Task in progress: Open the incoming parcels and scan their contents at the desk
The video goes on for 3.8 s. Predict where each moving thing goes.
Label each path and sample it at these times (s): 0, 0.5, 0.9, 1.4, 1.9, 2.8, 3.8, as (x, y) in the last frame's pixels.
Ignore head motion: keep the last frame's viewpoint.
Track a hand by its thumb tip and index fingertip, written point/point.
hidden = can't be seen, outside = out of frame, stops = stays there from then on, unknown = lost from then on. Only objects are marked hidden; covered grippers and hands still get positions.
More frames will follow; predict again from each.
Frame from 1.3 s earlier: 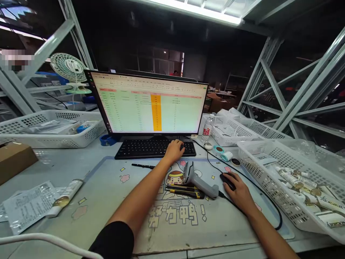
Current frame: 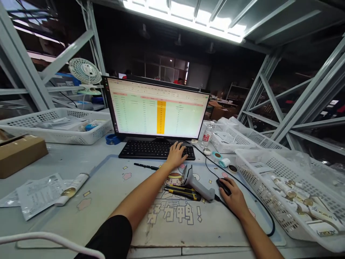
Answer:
small bottle with white cap: (72, 189) (74, 190) (75, 190) (75, 192) (107, 202) (144, 173) (154, 181)
white printed sachet: (41, 195) (41, 195) (40, 189) (57, 187) (92, 188) (90, 196) (90, 196)
gray barcode scanner: (198, 185) (198, 185) (198, 185) (198, 185) (198, 185) (194, 179) (178, 184)
black computer mouse: (224, 186) (226, 188) (225, 188) (225, 189) (225, 189) (230, 193) (230, 193)
left hand: (186, 155)/(186, 149) (97, 173)/(90, 165) (78, 193)/(73, 186) (79, 195)/(79, 188) (107, 205)/(111, 194) (143, 173)/(145, 165) (154, 187)/(157, 174)
right hand: (221, 188)/(219, 180) (222, 188)/(221, 179) (221, 189)/(220, 181) (222, 189)/(220, 181) (222, 188)/(220, 180) (195, 188)/(197, 184) (180, 196)/(180, 190)

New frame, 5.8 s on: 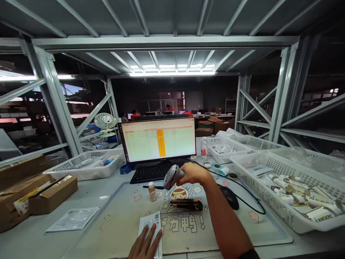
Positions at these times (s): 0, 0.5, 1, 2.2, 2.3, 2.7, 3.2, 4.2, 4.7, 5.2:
white printed sachet: hidden hidden (153, 244) (152, 246) (150, 245) (124, 234) (123, 236) stops
gray barcode scanner: (175, 176) (173, 183) (173, 186) (168, 196) (172, 189) (191, 190) (198, 195) stops
black computer mouse: (229, 197) (229, 197) (229, 197) (229, 197) (229, 197) (229, 197) (224, 191) stops
yellow and black utility knife: (186, 204) (186, 204) (186, 204) (186, 204) (186, 204) (186, 204) (186, 204) (168, 217) stops
right hand: (178, 186)/(183, 181) (179, 193)/(182, 185) (179, 193)/(181, 186) (174, 204)/(177, 198) (176, 198)/(180, 192) (194, 198)/(195, 187) (221, 190)/(221, 180) (224, 191)/(224, 187) stops

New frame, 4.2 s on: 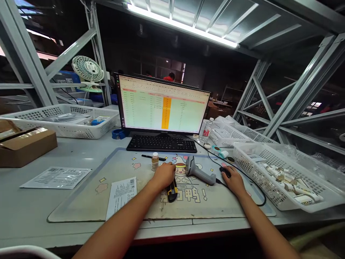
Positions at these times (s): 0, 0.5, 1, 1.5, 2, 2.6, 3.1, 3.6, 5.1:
white printed sachet: (121, 197) (121, 197) (121, 197) (121, 197) (121, 197) (121, 197) (121, 197) (121, 197) (127, 212)
white printed sachet: (56, 178) (56, 178) (56, 178) (56, 178) (56, 178) (42, 180) (75, 168) (123, 197) (119, 211)
left hand: (173, 169)/(174, 172) (185, 159)/(182, 157) (189, 152)/(189, 146) (190, 150)/(190, 147) (172, 143)/(174, 142) (95, 163)/(85, 163) (83, 166)/(58, 170) (125, 183)/(120, 171) (104, 243)/(131, 214)

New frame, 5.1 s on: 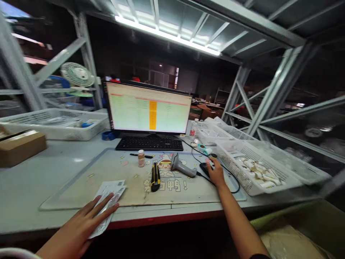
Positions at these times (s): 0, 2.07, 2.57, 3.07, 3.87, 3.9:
right hand: (207, 163)/(207, 159) (205, 181)/(206, 179) (200, 188)/(200, 191) (204, 171)/(204, 163) stops

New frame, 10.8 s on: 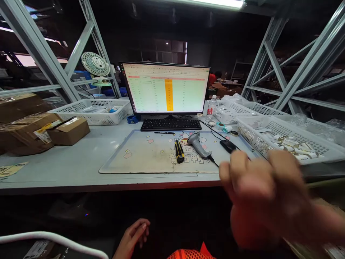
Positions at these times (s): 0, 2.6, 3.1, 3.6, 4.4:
tan padded envelope with shipping label: hidden outside outside outside (129, 167)
left hand: (147, 221)/(149, 226) outside outside unknown

